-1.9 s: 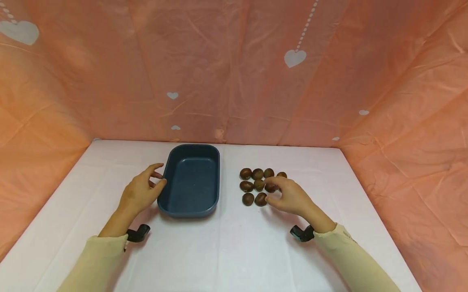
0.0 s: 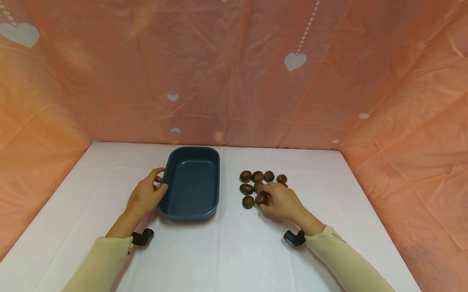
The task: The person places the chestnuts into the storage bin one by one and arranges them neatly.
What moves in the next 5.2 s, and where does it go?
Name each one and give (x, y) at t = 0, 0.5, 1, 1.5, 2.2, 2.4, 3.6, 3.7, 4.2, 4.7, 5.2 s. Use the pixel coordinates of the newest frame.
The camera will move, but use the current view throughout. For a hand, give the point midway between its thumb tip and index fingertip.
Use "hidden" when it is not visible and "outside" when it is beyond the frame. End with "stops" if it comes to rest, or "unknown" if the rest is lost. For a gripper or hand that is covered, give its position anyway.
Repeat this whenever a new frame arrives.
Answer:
brown chestnut: (261, 199) (255, 189) (236, 186) (219, 187) (208, 193) (206, 195) (203, 201) stops
right hand: (259, 201) (250, 191) (232, 187) (215, 189) (204, 194) (201, 196) (198, 201) (198, 201) (198, 203) (198, 199) (213, 193)

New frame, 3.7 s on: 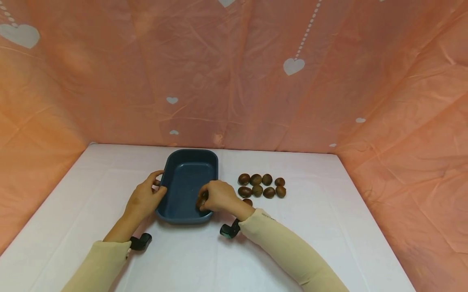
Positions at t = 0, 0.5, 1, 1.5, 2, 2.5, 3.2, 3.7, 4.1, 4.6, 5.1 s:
brown chestnut: (248, 202) (248, 202) (248, 202) (248, 202) (248, 202) (248, 202) (246, 204) (246, 204) (245, 202) (237, 194) (225, 188)
right hand: (197, 204) (197, 205) (197, 202) (212, 195) (233, 195) (244, 203) (244, 205) (243, 205) (241, 204) (233, 196) (221, 189)

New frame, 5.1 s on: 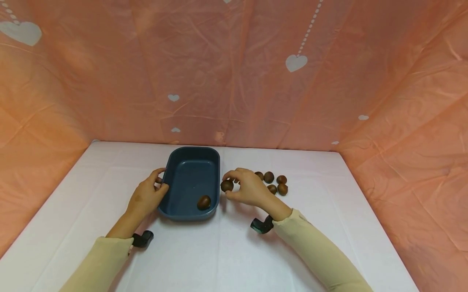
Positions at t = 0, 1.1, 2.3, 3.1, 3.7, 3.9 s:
brown chestnut: (227, 186) (210, 183) (208, 186) stops
right hand: (223, 187) (204, 184) (203, 187) stops

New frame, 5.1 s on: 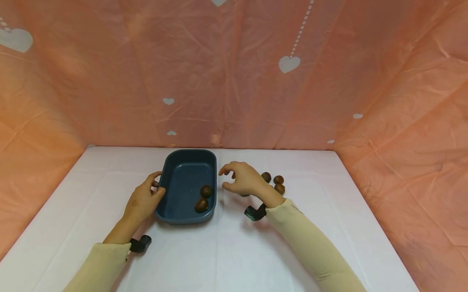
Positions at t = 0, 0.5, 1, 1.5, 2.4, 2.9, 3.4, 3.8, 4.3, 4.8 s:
brown chestnut: hidden hidden (243, 190) (244, 190) (243, 189) (242, 187) (235, 180) (225, 173) (211, 172) (205, 172)
right hand: (219, 181) (232, 185) (238, 188) (240, 191) (240, 191) (238, 189) (232, 182) (222, 174) (207, 173) (201, 174)

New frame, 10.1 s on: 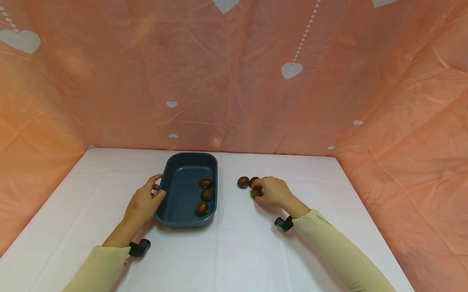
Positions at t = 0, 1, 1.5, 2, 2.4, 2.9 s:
brown chestnut: (256, 192) (239, 183) (225, 172) (211, 167) (208, 171) (207, 172)
right hand: (253, 194) (235, 184) (220, 172) (206, 169) (203, 171) (202, 172)

